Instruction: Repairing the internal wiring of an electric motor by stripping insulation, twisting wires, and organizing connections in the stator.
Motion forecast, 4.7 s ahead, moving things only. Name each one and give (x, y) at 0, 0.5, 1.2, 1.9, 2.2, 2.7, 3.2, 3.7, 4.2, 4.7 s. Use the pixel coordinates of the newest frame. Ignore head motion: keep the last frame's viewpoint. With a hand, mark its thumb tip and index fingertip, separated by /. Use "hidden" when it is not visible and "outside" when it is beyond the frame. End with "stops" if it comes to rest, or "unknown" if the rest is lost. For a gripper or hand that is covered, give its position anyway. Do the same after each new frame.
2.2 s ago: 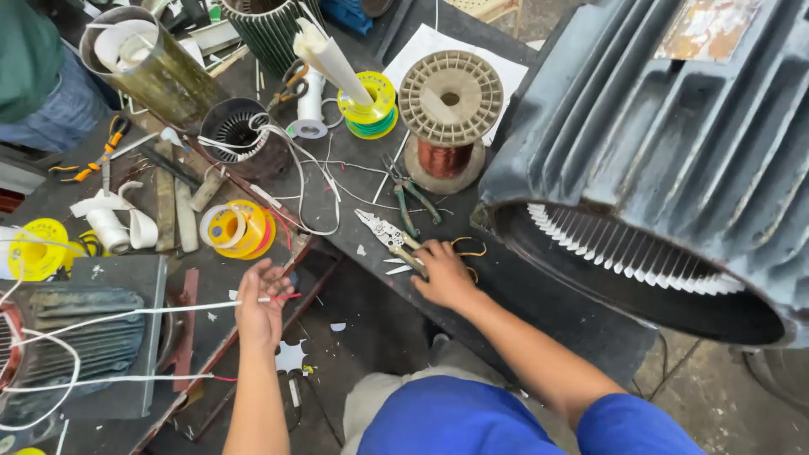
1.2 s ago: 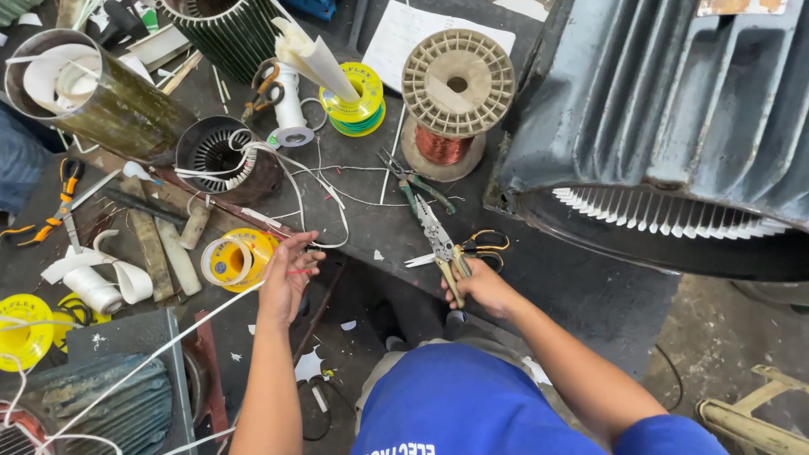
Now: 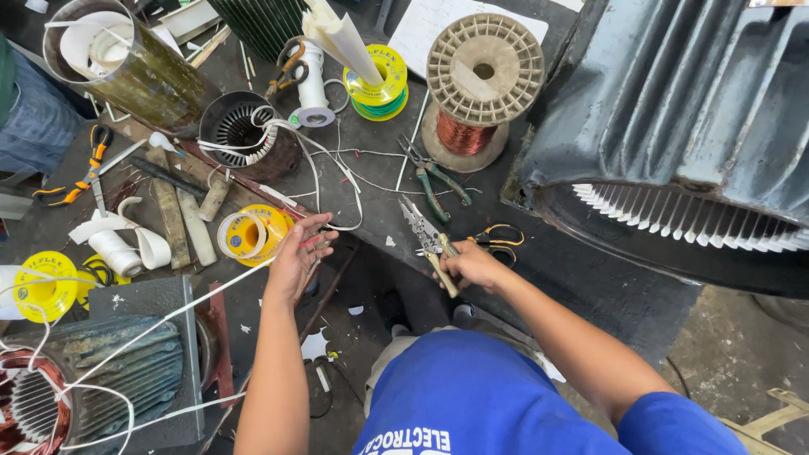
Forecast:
wire stripper with beige handles: (431, 243) (417, 250) (396, 268) (419, 258) (416, 250) (412, 243) (421, 232) (428, 237) stops
white-sleeved lead wire with red tip: (183, 308) (188, 311) (191, 316) (192, 320) (198, 317) (194, 319) (189, 324) (206, 387) (224, 419) outside
short thin copper wire: hidden hidden hidden (349, 252) (348, 252) (348, 254) (345, 258) (356, 317) (345, 340) (244, 454)
left hand: (300, 223)/(324, 215) (303, 228)/(322, 217) (327, 243)/(338, 239) (332, 265)/(331, 256) (330, 265)/(329, 257) (330, 268)/(330, 260) (325, 276)/(325, 270) (350, 328)/(348, 321) (346, 381)/(343, 377) outside
right hand: (447, 272)/(438, 271) (440, 281)/(435, 286) (428, 293)/(433, 296) (446, 286)/(437, 286) (438, 278)/(432, 274) (430, 269)/(426, 269) (426, 259)/(440, 259) (351, 311)/(344, 311) (341, 281)/(337, 289) (248, 438)/(243, 433)

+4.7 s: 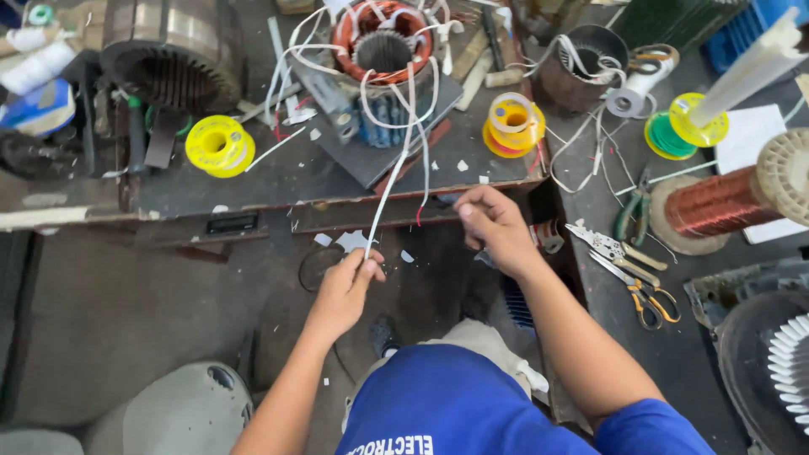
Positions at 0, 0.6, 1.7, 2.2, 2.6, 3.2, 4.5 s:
white-sleeved lead wire with red tip: (392, 181) (375, 182) (358, 171) (345, 177) (332, 174) (329, 186) (348, 188)
short thin copper wire: (442, 215) (367, 245) (379, 281) hidden hidden hidden hidden
left hand: (371, 260)/(382, 260) (357, 259)/(340, 253) (313, 241)/(308, 233) (300, 239)/(299, 233) (295, 250)/(295, 241) (299, 256)/(293, 246) (318, 264)/(320, 261)
right hand: (463, 207)/(457, 202) (376, 245)/(370, 242) (315, 234)/(314, 234) (314, 234)/(309, 232) (313, 237)/(312, 240) (311, 245)/(302, 243) (317, 256)/(313, 250)

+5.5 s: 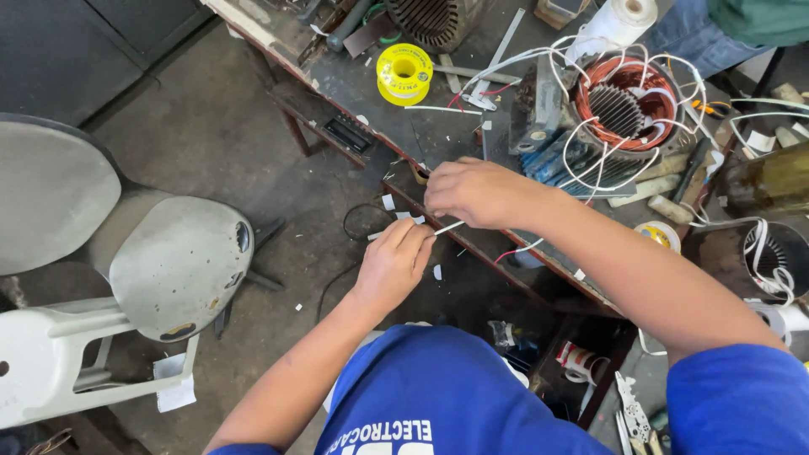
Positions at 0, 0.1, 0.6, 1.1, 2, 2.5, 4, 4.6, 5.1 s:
white-sleeved lead wire with red tip: (455, 225) (447, 225) (516, 214) (518, 214) (461, 238) (514, 213) (525, 221) (543, 208) (520, 222)
left hand: (431, 236)/(431, 235) (429, 235)/(428, 234) (438, 248)/(442, 247) (438, 257)/(445, 258) (438, 247)/(441, 245) (435, 246)/(439, 247) (444, 256)/(449, 255) stops
right hand: (435, 212)/(433, 210) (432, 207)/(434, 210) (462, 267)/(449, 260) (445, 255)/(439, 250) (442, 225)/(437, 223) (455, 261)/(452, 265) (442, 236)/(443, 205) (443, 240)/(456, 239) (472, 275)/(461, 271)

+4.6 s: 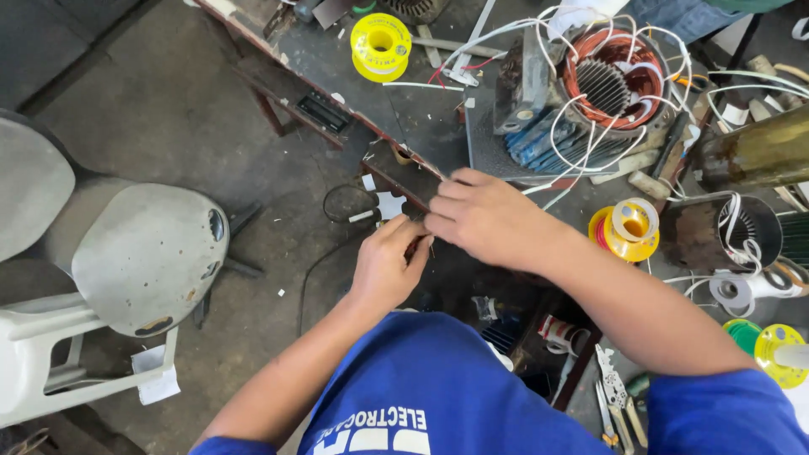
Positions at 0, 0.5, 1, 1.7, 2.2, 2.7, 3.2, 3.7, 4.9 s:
white-sleeved lead wire with red tip: (531, 190) (508, 205) (504, 201) (537, 207) (537, 208) (528, 219) (550, 209) (547, 211) (531, 225)
short thin copper wire: hidden (445, 247) (439, 244) hidden hidden (456, 267) hidden hidden (461, 266)
left hand: (427, 238)/(430, 235) (430, 236)/(436, 237) (428, 235)/(434, 237) (445, 236)/(449, 235) (447, 239)/(452, 241) (451, 252)/(457, 254) (449, 245)/(455, 247) (450, 245)/(457, 245) (458, 254)/(465, 258)
right hand: (429, 226)/(442, 224) (460, 260)/(448, 256) (444, 244)/(435, 239) (485, 240)/(473, 232) (469, 250)/(463, 251) (453, 238)/(448, 241) (490, 242)/(485, 234) (472, 254)/(479, 259) (479, 262)/(469, 254)

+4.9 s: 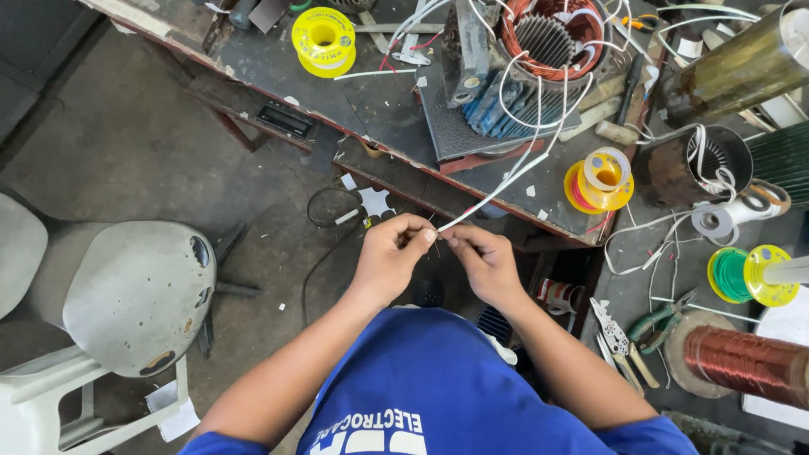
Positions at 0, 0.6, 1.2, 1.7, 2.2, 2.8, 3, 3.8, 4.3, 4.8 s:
short thin copper wire: (436, 244) hidden hidden hidden hidden hidden hidden hidden hidden (464, 257)
left hand: (430, 233)/(437, 235) (430, 238)/(435, 236) (436, 251)/(442, 251) (439, 253)/(444, 253) (428, 251)/(431, 250) (458, 265)/(469, 276) (424, 231)/(428, 217) (452, 266)/(460, 249) (455, 265)/(464, 254) (457, 258)/(464, 251)
right hand: (453, 237)/(441, 231) (436, 245)/(434, 233) (438, 250)/(442, 246) (442, 251)/(445, 250) (442, 248)/(440, 245) (440, 241)/(438, 245) (443, 247)/(447, 249) (464, 265)/(463, 261) (458, 264)/(462, 274) (455, 270)/(456, 281)

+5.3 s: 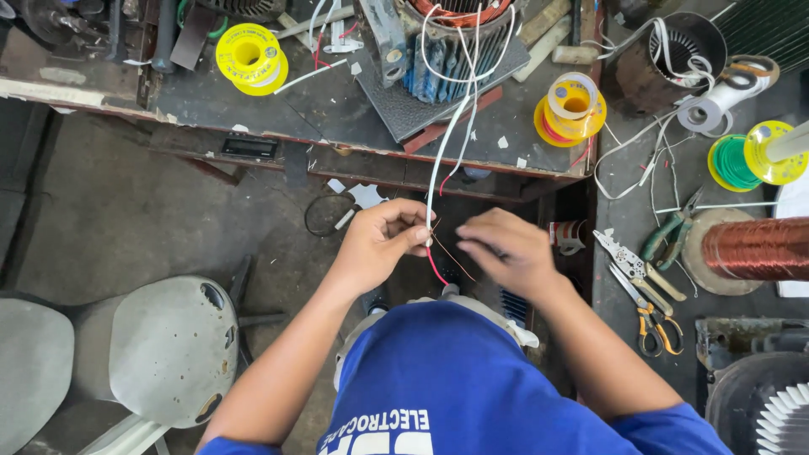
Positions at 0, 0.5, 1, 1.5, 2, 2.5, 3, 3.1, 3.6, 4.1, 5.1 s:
white-sleeved lead wire with red tip: (442, 149) (443, 152) (440, 151) (434, 143) (432, 151) (427, 145) (428, 149) (428, 150) (423, 148) stops
short thin copper wire: (453, 258) (431, 231) (417, 232) (409, 225) (416, 236) (407, 266) (408, 225) (407, 226) (401, 225) (425, 250) (400, 217)
left hand: (427, 229)/(431, 218) (426, 229)/(433, 215) (409, 223)/(417, 213) (407, 220)/(415, 209) (406, 223)/(414, 211) (402, 223)/(410, 210) (402, 224)/(408, 210) (402, 220)/(408, 208) stops
right hand: (459, 241)/(455, 233) (428, 233)/(424, 228) (423, 226)/(421, 232) (410, 223)/(408, 217) (422, 205)/(423, 216) (402, 230)/(400, 228) (410, 222)/(412, 237) (408, 218)/(414, 230) (402, 226)/(402, 223) (417, 216)/(415, 222) (403, 221)/(403, 213)

